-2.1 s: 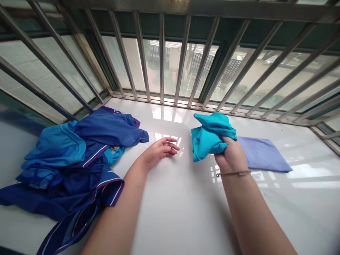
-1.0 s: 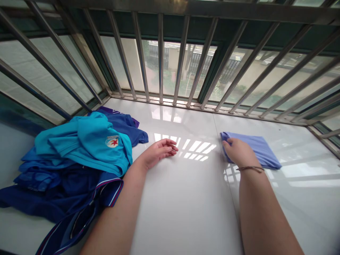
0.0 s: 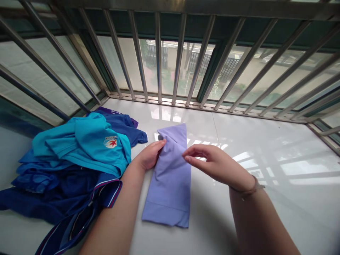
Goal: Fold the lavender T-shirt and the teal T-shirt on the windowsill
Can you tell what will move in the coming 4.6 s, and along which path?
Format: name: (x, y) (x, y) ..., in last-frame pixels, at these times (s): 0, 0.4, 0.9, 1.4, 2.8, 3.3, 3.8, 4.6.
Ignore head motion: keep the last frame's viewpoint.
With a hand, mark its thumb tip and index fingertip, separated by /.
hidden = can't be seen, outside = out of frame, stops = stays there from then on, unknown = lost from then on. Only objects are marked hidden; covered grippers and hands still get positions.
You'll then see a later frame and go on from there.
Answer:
lavender T-shirt: (170, 177) (171, 181) (193, 142) (185, 145) (163, 194) (159, 164) (174, 156) (95, 126)
left hand: (170, 142)/(171, 145) (175, 167)/(176, 159) (149, 132)/(150, 129) (163, 145)/(167, 141) (177, 173)/(179, 162) unknown
right hand: (186, 161)/(182, 160) (169, 158)/(175, 157) (240, 124)/(240, 128) (183, 149)/(185, 150) (171, 196)/(163, 186) (180, 161)/(178, 146) (187, 141)/(186, 137) (184, 191)/(165, 149)

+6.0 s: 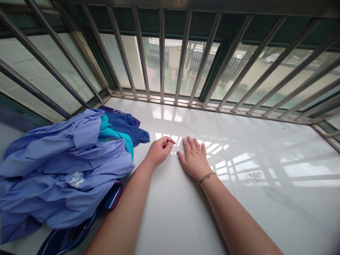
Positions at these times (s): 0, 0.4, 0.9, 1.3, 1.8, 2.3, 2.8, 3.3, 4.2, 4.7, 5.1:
left hand: (173, 145)/(175, 145) (174, 145)/(175, 145) (174, 146)/(175, 145) (174, 145)/(175, 146) (172, 146)/(174, 147) (172, 147)/(173, 148) (172, 147)/(173, 147) (172, 146)/(173, 146) (145, 209)/(143, 190) stops
right hand: (180, 151)/(184, 140) (179, 152)/(184, 139) (179, 151)/(183, 140) (178, 151)/(183, 140) (178, 150)/(182, 140) (202, 224)/(212, 201) (203, 230)/(212, 208) stops

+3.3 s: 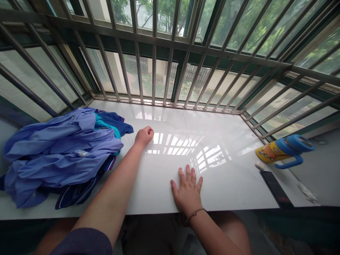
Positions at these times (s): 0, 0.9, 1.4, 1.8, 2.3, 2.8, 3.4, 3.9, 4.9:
lavender T-shirt: (61, 152) (61, 152) (61, 152) (61, 152) (61, 152) (61, 152) (61, 152) (61, 152) (105, 239)
left hand: (151, 133)/(152, 134) (133, 174)/(131, 164) (133, 174)/(131, 165) (133, 174)/(131, 165) (133, 174)/(131, 165) (132, 173)/(130, 165) (130, 173)/(130, 167) (125, 179)/(129, 179) unknown
right hand: (172, 180)/(180, 169) (173, 179)/(180, 168) (172, 180)/(180, 168) (172, 180)/(180, 168) (172, 180)/(180, 169) (173, 180)/(180, 168) (174, 180)/(181, 168) (175, 179)/(181, 168) (158, 209)/(165, 184)

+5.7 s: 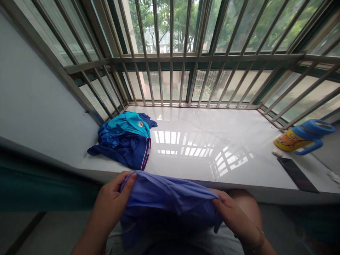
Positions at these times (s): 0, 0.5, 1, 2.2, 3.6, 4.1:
lavender T-shirt: (170, 200) (177, 192) (181, 199) (189, 199) (191, 155) (190, 156)
left hand: (136, 175)/(137, 176) (160, 188)/(162, 192) (156, 201)/(168, 195) (146, 177)/(149, 173) (159, 144)/(158, 137) (158, 143)/(158, 137)
right hand: (207, 194)/(204, 202) (204, 191)/(200, 181) (201, 202)/(193, 195) unknown

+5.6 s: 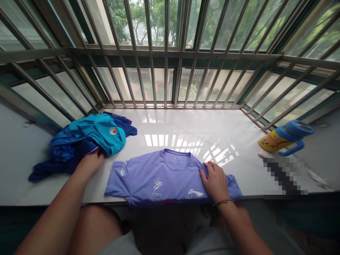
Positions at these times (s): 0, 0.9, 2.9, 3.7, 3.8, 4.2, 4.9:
lavender T-shirt: (173, 180) (175, 179) (182, 198) (179, 167) stops
right hand: (201, 170)/(204, 164) (200, 160)/(201, 164) (245, 158)/(250, 160) (207, 163)/(208, 154) (209, 165)/(211, 155) (217, 152)/(223, 149) (237, 152)/(239, 154)

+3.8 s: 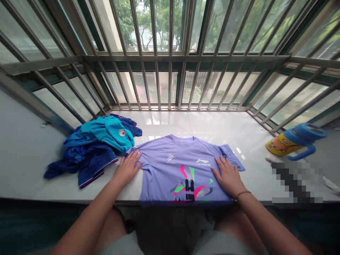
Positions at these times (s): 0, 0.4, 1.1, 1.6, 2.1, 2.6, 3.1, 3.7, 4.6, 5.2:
right hand: (213, 167)/(215, 158) (221, 155)/(227, 151) (243, 155)/(244, 158) (242, 154)/(242, 155) (204, 182)/(204, 180) (209, 175)/(208, 172) (226, 189)/(225, 181) (222, 187)/(219, 180) (207, 167)/(208, 169) (210, 173)/(211, 173)

